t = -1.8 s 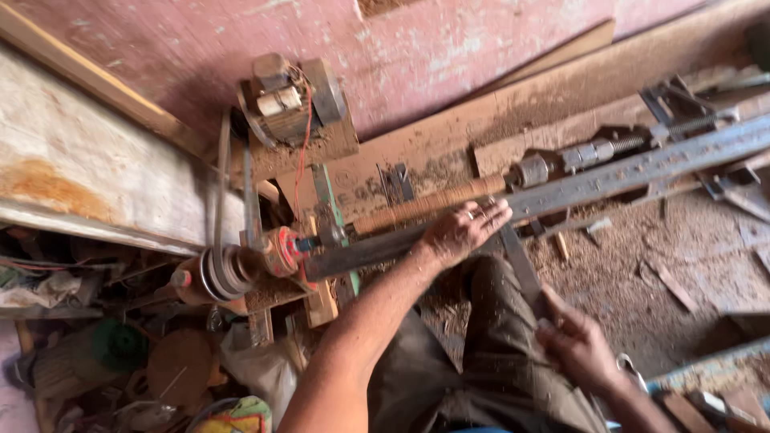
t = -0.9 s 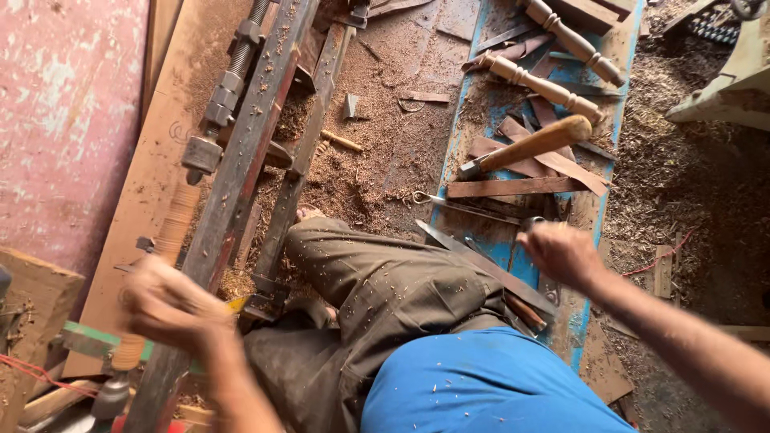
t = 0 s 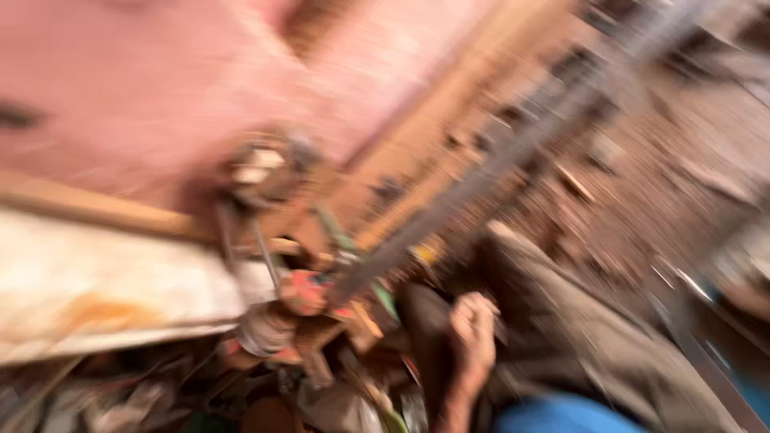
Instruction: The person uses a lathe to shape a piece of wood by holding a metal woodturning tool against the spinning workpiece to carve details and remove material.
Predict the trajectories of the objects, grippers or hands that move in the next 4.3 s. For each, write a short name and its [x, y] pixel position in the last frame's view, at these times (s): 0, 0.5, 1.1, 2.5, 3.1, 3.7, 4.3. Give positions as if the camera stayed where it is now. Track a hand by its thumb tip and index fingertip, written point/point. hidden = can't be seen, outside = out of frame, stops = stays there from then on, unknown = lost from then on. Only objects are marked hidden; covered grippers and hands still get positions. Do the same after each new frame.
wide flat chisel with metal handle: [646, 289] [566, 245] [469, 192] [431, 196] [434, 201] [426, 209] [416, 217]
left hand: [480, 299]/[490, 307] [423, 289]/[425, 285] [434, 256]/[397, 224] [420, 202]/[411, 168] [419, 203]/[410, 172] [415, 212]/[404, 181] [409, 220]/[397, 188]
right hand: [537, 270]/[545, 267] [578, 263]/[580, 249] [487, 236]/[485, 208] [444, 222]/[435, 191] [445, 225]/[437, 193] [441, 234]/[431, 200] [430, 243]/[422, 209]

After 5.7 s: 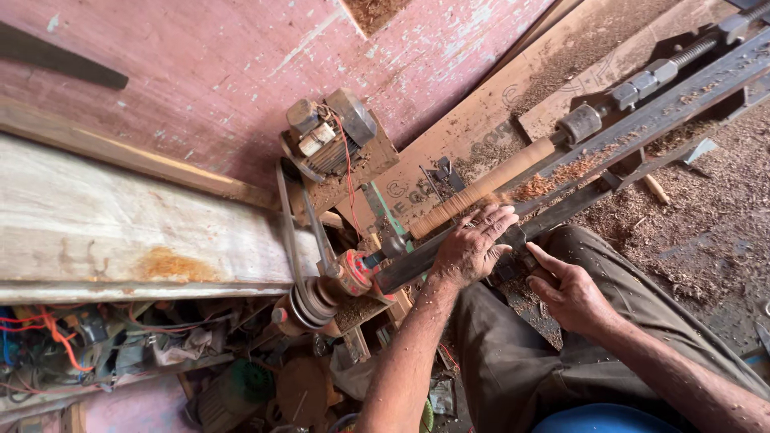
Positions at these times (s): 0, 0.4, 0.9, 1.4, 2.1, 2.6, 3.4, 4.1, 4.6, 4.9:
wide flat chisel with metal handle: [523, 253] [517, 254] [508, 261] [503, 272] [493, 273] [485, 280] [469, 283] [462, 278] [472, 277] [483, 280]
left hand: [512, 246]/[516, 214] [505, 251]/[508, 218] [495, 261]/[498, 227] [489, 267]/[493, 234] [481, 272]/[484, 238] [471, 276]/[473, 243] [458, 281]/[459, 248] [456, 283]/[449, 248] [463, 278]/[459, 245] [470, 276]/[465, 243]
right hand: [527, 279]/[528, 243] [525, 285]/[523, 249] [514, 295]/[515, 257] [508, 307]/[508, 265] [501, 311]/[500, 265] [490, 317]/[492, 272] [477, 321]/[475, 276] [468, 323]/[469, 277] [480, 318]/[482, 274] [488, 321]/[489, 274]

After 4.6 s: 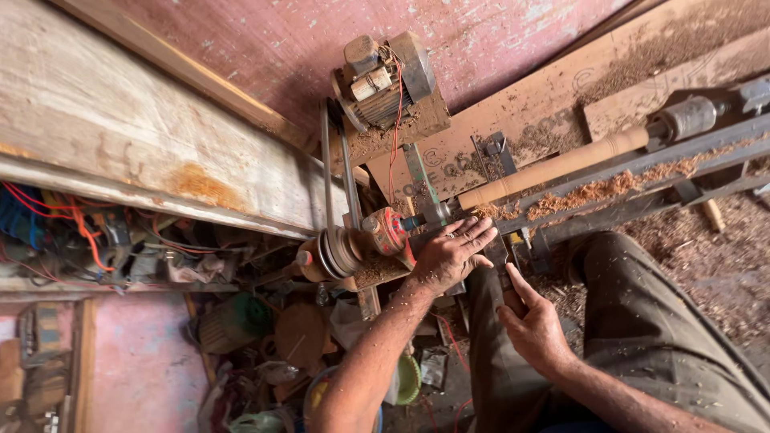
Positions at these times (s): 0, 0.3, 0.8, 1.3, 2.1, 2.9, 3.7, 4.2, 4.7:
wide flat chisel with metal handle: [500, 265] [507, 269] [514, 269] [520, 266] [534, 259] [544, 250] [582, 244] [604, 239] [622, 232]
left hand: [491, 263]/[496, 229] [499, 263]/[502, 228] [508, 264]/[511, 226] [517, 259]/[520, 222] [527, 259]/[527, 221] [530, 246]/[534, 212] [562, 244]/[567, 207] [584, 240]/[584, 203] [599, 235]/[600, 197]
right hand: [499, 307]/[511, 264] [507, 311]/[518, 265] [518, 307]/[528, 264] [525, 306]/[538, 261] [539, 300]/[550, 258] [541, 294]/[553, 252] [572, 292]/[581, 245] [589, 289]/[599, 245] [604, 284]/[616, 240]

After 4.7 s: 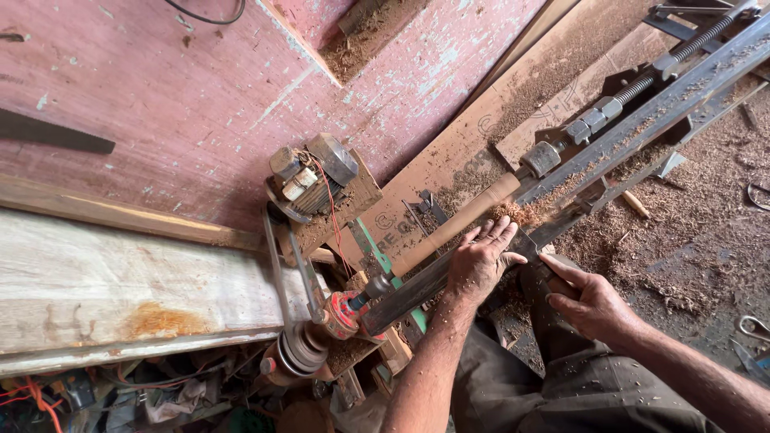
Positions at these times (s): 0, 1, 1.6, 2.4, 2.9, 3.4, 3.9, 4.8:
wide flat chisel with metal handle: [533, 255] [556, 234] outside outside outside hidden hidden hidden
large flat-legged metal dividers: hidden hidden hidden hidden hidden hidden outside [606, 277]
left hand: [525, 257]/[514, 224] [543, 240]/[533, 206] [492, 182]/[467, 195] [503, 302]/[505, 300] [505, 303]/[508, 302] [506, 309]/[508, 308] [504, 314]/[506, 311] [482, 273]/[475, 263]
right hand: [547, 299]/[542, 256] [564, 277]/[561, 238] outside outside outside outside outside [563, 318]/[543, 272]

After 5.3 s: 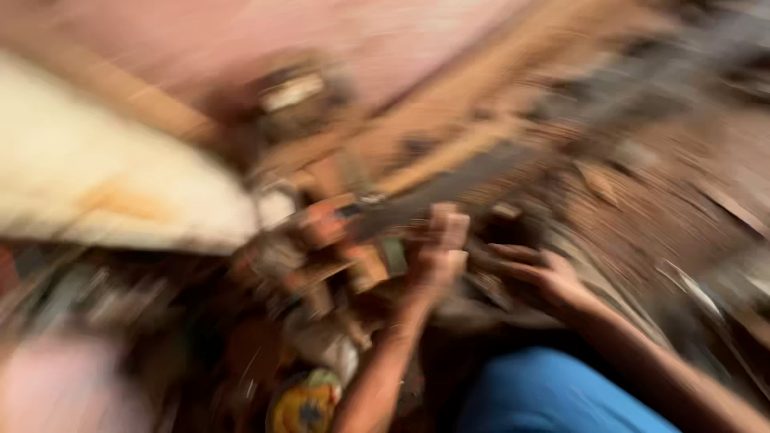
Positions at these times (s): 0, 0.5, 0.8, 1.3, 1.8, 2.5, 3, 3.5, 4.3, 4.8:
large flat-legged metal dividers: [527, 263] [495, 262] [489, 258] [493, 256] [473, 253] [492, 234] [542, 185] outside outside hidden
small pointed metal dividers: [766, 418] [766, 418] [766, 418] [766, 418] [766, 418] [766, 418] [766, 418] [766, 418] [716, 393] [607, 361]
left hand: [454, 250]/[454, 220] [411, 261]/[409, 234] [400, 259]/[400, 231] [400, 256]/[405, 231] [396, 265]/[395, 236] [392, 260]/[400, 229] [375, 299]/[368, 279] [461, 319]/[457, 313] [460, 290]/[463, 300] [479, 315]/[482, 327]
right hand: [512, 270]/[498, 255] [477, 274]/[464, 267] [469, 267]/[456, 262] [478, 253]/[464, 252] [481, 244]/[472, 232] [484, 235]/[477, 236] [551, 211]/[551, 237] outside outside [624, 315]/[635, 291]

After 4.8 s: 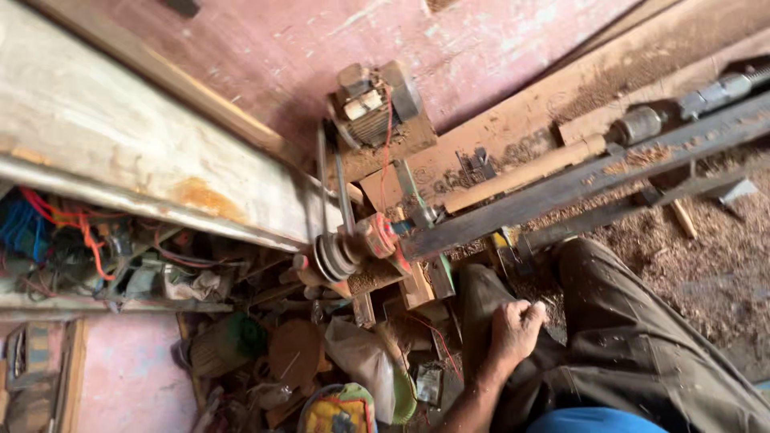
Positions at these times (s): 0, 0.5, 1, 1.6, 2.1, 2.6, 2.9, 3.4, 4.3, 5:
small pointed metal dividers: [678, 383] [588, 314] [510, 254] [491, 247] [491, 244] [508, 237] [567, 216] [580, 208] [700, 240] outside
left hand: [542, 304]/[542, 318] [502, 299]/[496, 290] [459, 248]/[472, 215] [447, 238]/[457, 209] [446, 243]/[457, 207] [466, 238]/[475, 198] [528, 215]/[545, 184] [530, 212]/[560, 170] [535, 216]/[539, 184] [531, 258]/[534, 247]
right hand: [718, 336]/[735, 313] [762, 349]/[758, 320] [512, 275]/[508, 268] [489, 262]/[488, 263] [491, 258]/[488, 261] [516, 251]/[515, 233] [579, 234]/[584, 199] [591, 220]/[591, 187] [711, 259]/[724, 271] outside

